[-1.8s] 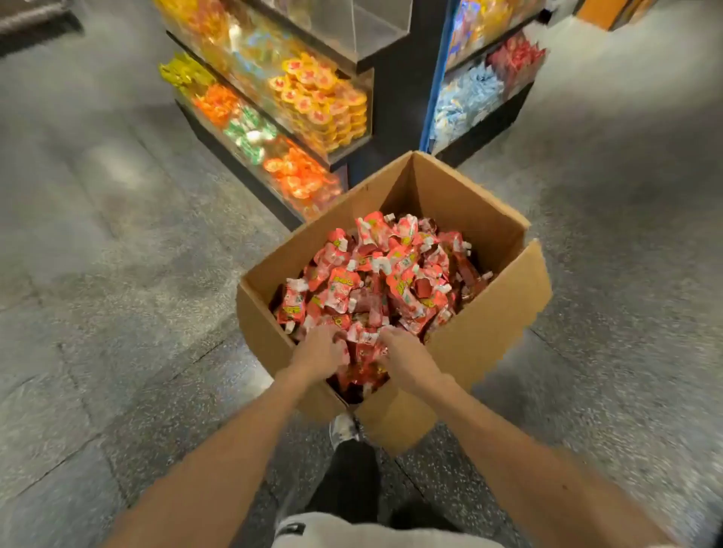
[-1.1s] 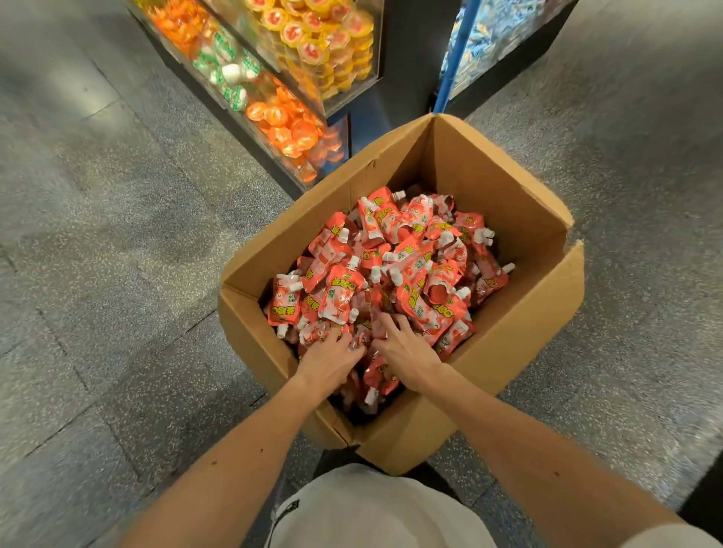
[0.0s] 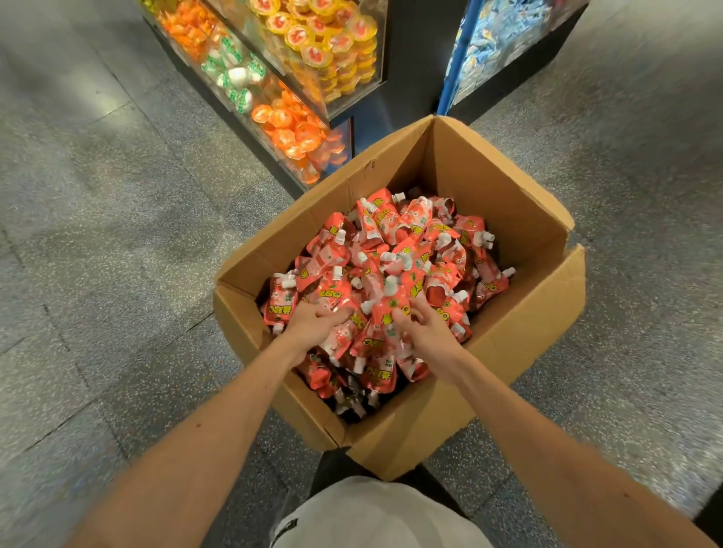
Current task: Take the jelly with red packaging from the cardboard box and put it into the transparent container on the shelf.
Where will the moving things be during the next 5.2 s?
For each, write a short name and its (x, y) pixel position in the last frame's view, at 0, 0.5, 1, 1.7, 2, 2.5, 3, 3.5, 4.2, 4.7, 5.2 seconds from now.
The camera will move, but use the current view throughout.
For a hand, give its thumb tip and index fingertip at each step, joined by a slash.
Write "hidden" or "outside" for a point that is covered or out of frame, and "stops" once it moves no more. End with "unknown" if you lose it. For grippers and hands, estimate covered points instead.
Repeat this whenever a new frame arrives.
bunch of red jelly pouches: (364, 314) (327, 277) (31, 153) outside outside outside outside outside outside outside outside
left hand: (352, 312)/(336, 331) (308, 256)/(329, 267) outside/(42, 133) outside outside outside outside outside outside outside outside
right hand: (391, 308)/(395, 298) (353, 256)/(337, 265) (37, 75)/(53, 120) outside outside outside outside outside outside outside outside

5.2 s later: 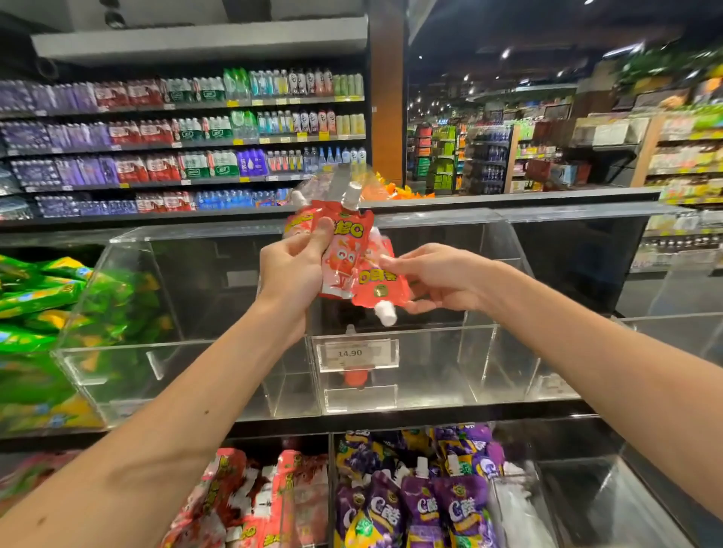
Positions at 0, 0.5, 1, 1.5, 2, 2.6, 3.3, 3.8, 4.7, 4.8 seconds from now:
bunch of red jelly pouches: (348, 254) (340, 246) (332, 256) (342, 262) (398, 275) (377, 266) (395, 283) (433, 330) (410, 358) (410, 358)
left hand: (329, 220)/(342, 234) (335, 217)/(343, 232) (327, 229)/(339, 245) (335, 231)/(349, 253) (390, 239)/(405, 258) (375, 242)/(380, 268) (397, 271)/(383, 275) (429, 328)/(420, 314) (619, 373)/(632, 381) outside
right hand: (376, 266)/(376, 282) (401, 329)/(399, 325) (379, 338)/(373, 329) (365, 315)/(376, 322) (410, 284)/(412, 289) (426, 336)/(421, 341) (421, 281)/(408, 283) (441, 277)/(434, 275) (631, 413)/(618, 416) outside

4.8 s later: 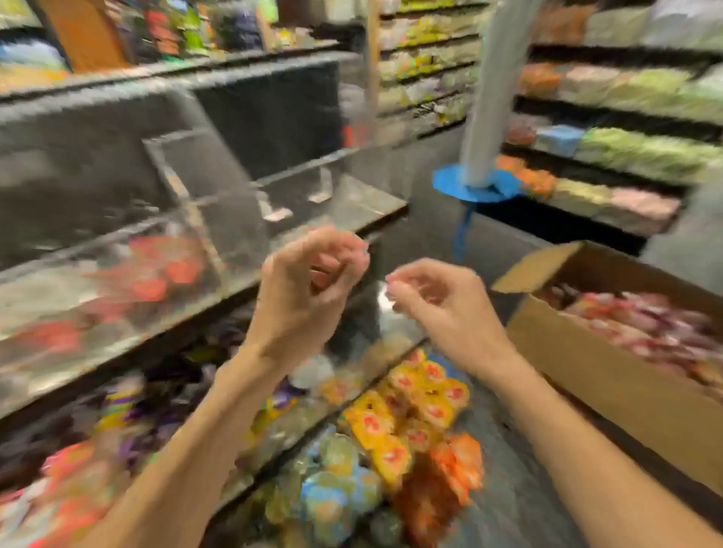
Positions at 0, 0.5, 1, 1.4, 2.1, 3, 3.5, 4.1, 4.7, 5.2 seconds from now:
bunch of red jelly pouches: hidden hidden (622, 327) (622, 320) (613, 311) (551, 254) (223, 369) outside outside outside
left hand: (364, 253)/(369, 252) (635, 338)/(634, 335) (627, 341)/(595, 313) (611, 347)/(588, 318) (609, 300)/(590, 311) (573, 218)/(565, 231) (235, 360)/(230, 315) outside outside outside
right hand: (389, 287)/(383, 289) (669, 361)/(663, 358) (641, 348)/(653, 347) (659, 302)/(678, 338) (640, 315)/(661, 328) (553, 260)/(548, 262) (239, 358)/(235, 348) outside (6, 196)/(45, 186) (50, 275)/(44, 290)

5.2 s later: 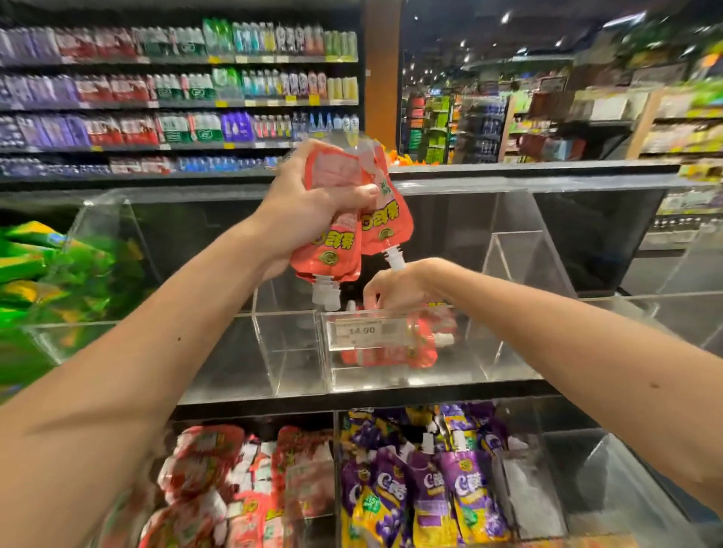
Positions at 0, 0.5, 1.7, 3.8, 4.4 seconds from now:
bunch of red jelly pouches: (348, 212) (359, 221) (374, 239) (398, 233) (436, 218)
left hand: (379, 192)/(350, 163) (389, 199)/(362, 175) (421, 214)/(394, 196) (439, 205)/(418, 201) (445, 226)/(423, 203)
right hand: (383, 311)/(375, 320) (427, 339)/(429, 351) (435, 334)/(432, 319) (441, 306)/(418, 300) (473, 226)/(462, 197)

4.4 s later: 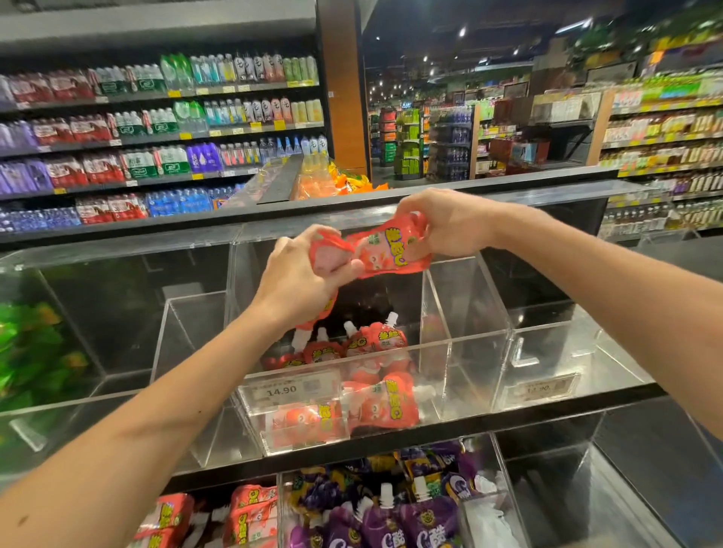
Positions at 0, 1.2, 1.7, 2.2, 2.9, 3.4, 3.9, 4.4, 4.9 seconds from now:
bunch of red jelly pouches: (361, 254) (412, 248) (407, 249) (406, 245) (405, 246) (410, 287) (419, 316) (455, 326) (455, 326)
left hand: (367, 264)/(345, 240) (416, 294)/(418, 296) unknown
right hand: (401, 259)/(391, 227) (430, 239)/(427, 229) (428, 242)/(422, 225) (427, 242)/(423, 226) (433, 241)/(428, 231) (428, 257)/(419, 253) (405, 244)/(414, 260) (489, 257)/(481, 259) outside

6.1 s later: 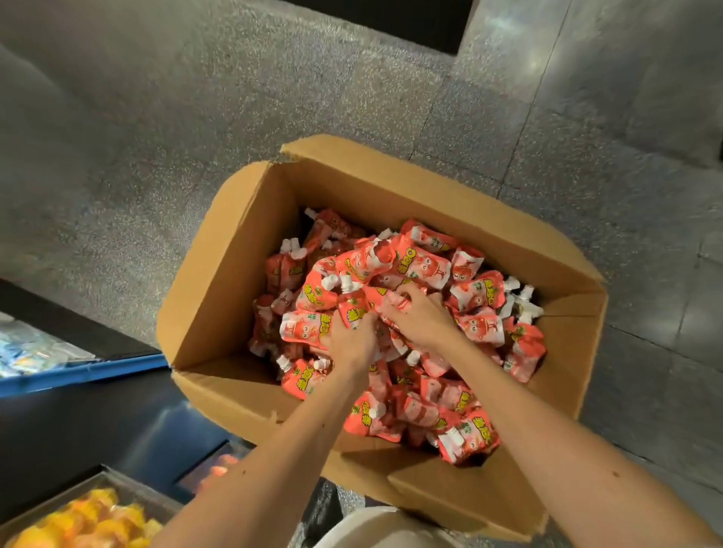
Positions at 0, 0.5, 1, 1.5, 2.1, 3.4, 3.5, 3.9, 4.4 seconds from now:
bunch of red jelly pouches: (373, 307) (382, 301) (6, 520) hidden hidden hidden hidden hidden hidden
left hand: (375, 310)/(364, 315) (392, 305)/(392, 307) (22, 542)/(45, 511) unknown
right hand: (382, 301)/(392, 298) (392, 294)/(401, 277) outside/(57, 457) unknown

